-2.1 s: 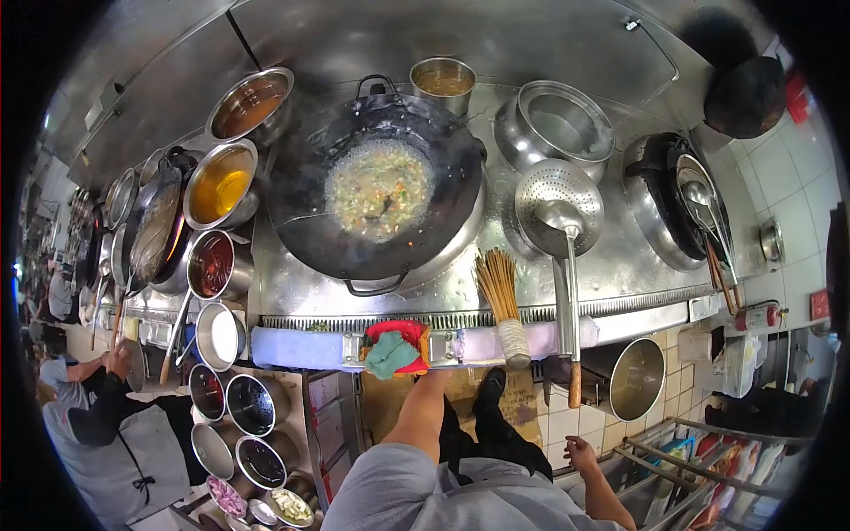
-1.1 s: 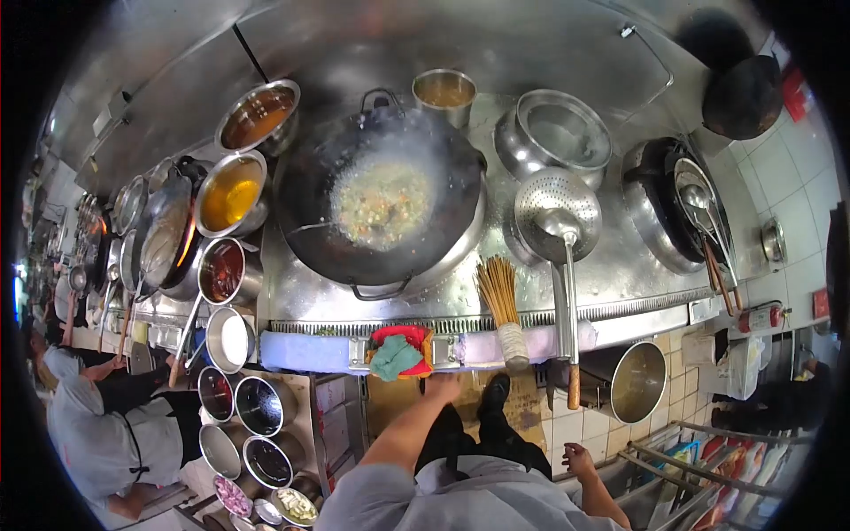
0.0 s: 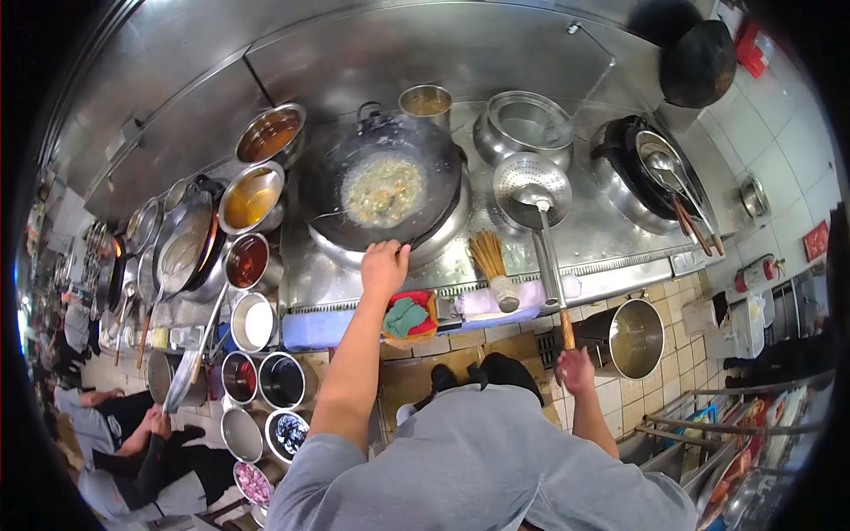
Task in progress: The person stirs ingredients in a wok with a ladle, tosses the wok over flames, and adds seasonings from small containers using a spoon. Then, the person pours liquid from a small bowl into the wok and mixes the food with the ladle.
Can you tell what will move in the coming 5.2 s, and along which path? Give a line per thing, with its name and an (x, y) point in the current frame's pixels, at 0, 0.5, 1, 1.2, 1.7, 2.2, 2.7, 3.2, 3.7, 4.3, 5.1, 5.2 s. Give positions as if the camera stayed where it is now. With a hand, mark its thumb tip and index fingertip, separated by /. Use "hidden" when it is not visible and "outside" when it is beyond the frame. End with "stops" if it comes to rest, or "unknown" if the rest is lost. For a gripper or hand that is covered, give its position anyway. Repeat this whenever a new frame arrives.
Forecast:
steel ladle with wooden handle: (550, 247) (570, 171) (525, 90) (537, 93) (532, 119) (555, 123) (557, 205) (378, 162) (266, 220) (397, 203) (497, 194) (517, 191)
left hand: (408, 248)/(399, 252) (373, 335)/(372, 334) (407, 447)/(406, 447) (401, 436)/(400, 436) (396, 413)/(397, 414) (397, 415)/(400, 421) (395, 253)/(392, 246) (402, 379)/(400, 375) (403, 483)/(405, 482) (377, 435)/(381, 434) (407, 372)/(401, 369) (404, 356)/(396, 351)
right hand: (578, 348)/(566, 348) (565, 232)/(571, 226) (534, 90)/(538, 92) (545, 125)/(544, 127) (540, 99)/(544, 101) (569, 175)/(567, 172) (572, 298)/(576, 280) (416, 237)/(414, 223) (288, 248)/(290, 247) (443, 249)/(443, 246) (528, 277)/(527, 256) (538, 289)/(544, 264)

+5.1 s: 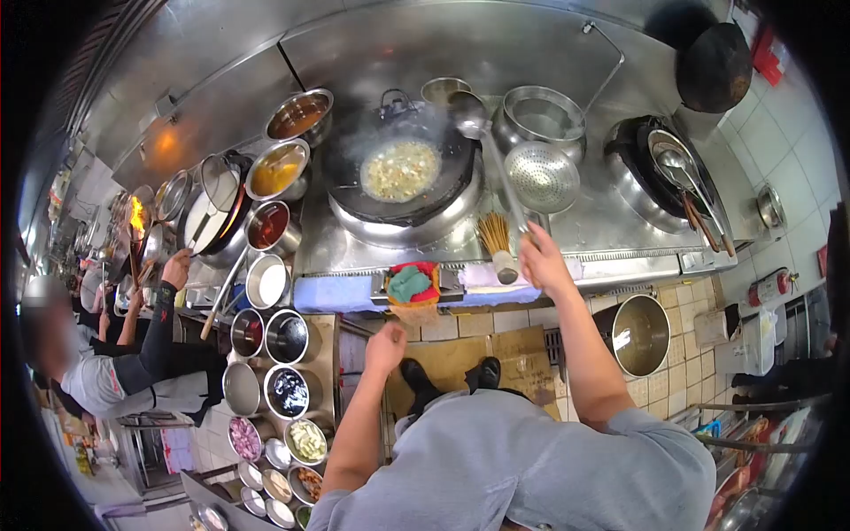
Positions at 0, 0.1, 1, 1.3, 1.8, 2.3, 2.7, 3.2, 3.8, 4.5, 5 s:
steel ladle with wooden handle: (497, 166) (516, 167) (546, 232) (546, 232) (546, 232) (546, 232) (546, 232) (551, 228) (626, 78) (545, 227) (543, 199)
green cloth: (409, 283) (409, 283) (393, 315) (379, 357) (368, 376) (383, 368) (389, 358) (379, 375) (369, 389) (373, 378) (385, 360)
left hand: (404, 333)/(399, 331) (403, 317)/(396, 312) (401, 317)/(400, 306) (387, 362)/(383, 359) (378, 386)/(369, 386) (390, 380)/(377, 374) (395, 366)/(380, 356) (390, 382)/(382, 375) (382, 397)/(379, 394) (383, 390)/(374, 384) (392, 370)/(381, 362)
right hand: (522, 244)/(524, 226) (535, 260)/(542, 238) (557, 354)/(549, 345) (468, 409)/(410, 411) (540, 256)/(521, 243) (550, 381)/(549, 383) (541, 346)/(539, 348) (559, 301)/(550, 303) (618, 102)/(611, 106) (562, 304)/(571, 285) (549, 273)/(556, 264)

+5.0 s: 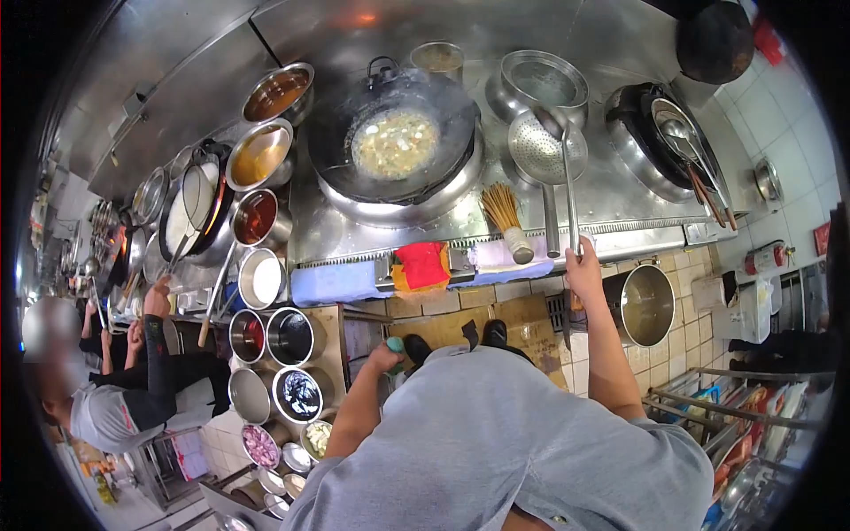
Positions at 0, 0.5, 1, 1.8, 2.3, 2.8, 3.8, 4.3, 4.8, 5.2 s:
steel ladle with wooden handle: (568, 179) (506, 133) (463, 152) (450, 127) (401, 167) (453, 129) (402, 183) (427, 172) (433, 152) (410, 143)
green cloth: (394, 346) (383, 383) (383, 373) (374, 389) (370, 392) (372, 393) (379, 396) (381, 395) (395, 406) (415, 434)
left hand: (403, 357)/(390, 349) (390, 395)/(388, 391) (396, 385)/(387, 380) (388, 399)/(385, 399) (383, 397)/(380, 398) (386, 400)/(378, 401) (391, 403)/(386, 405) (392, 402)/(383, 402) (410, 411)/(405, 411) (430, 439)/(424, 436)
right hand: (567, 252)/(572, 241) (526, 199)/(522, 184) (490, 197)/(490, 192) (464, 153)/(466, 152) (417, 182)/(418, 181) (469, 155)/(470, 153) (427, 207)/(424, 205) (441, 197)/(441, 189) (437, 164)/(433, 165) (426, 160)/(418, 158)

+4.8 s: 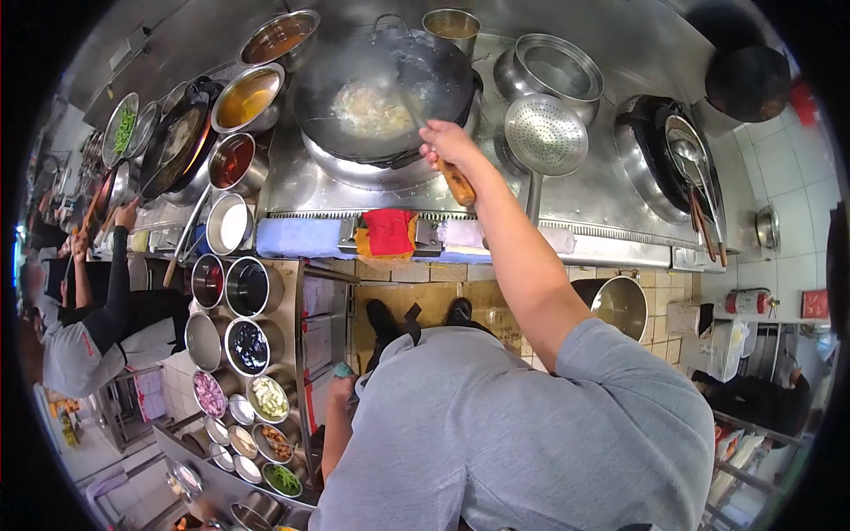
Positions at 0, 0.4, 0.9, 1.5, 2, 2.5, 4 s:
steel ladle with wooden handle: (414, 117) (394, 104) (442, 116) (398, 124) (406, 125) (402, 129) (388, 121)
green cloth: (343, 372) (361, 402) (327, 328) (356, 169) (361, 162) stops
left hand: (357, 380)/(352, 378) (374, 410)/(370, 405) (336, 332)/(337, 323) (345, 140)/(363, 160) (371, 148)/(372, 153) (373, 152)/(376, 153) (372, 152)/(379, 152)
right hand: (419, 130)/(415, 131) (410, 124)/(403, 121) (521, 170)/(503, 140) (443, 164)/(443, 147) (445, 172)/(447, 155) (425, 161)/(429, 162) (391, 158)/(403, 149)

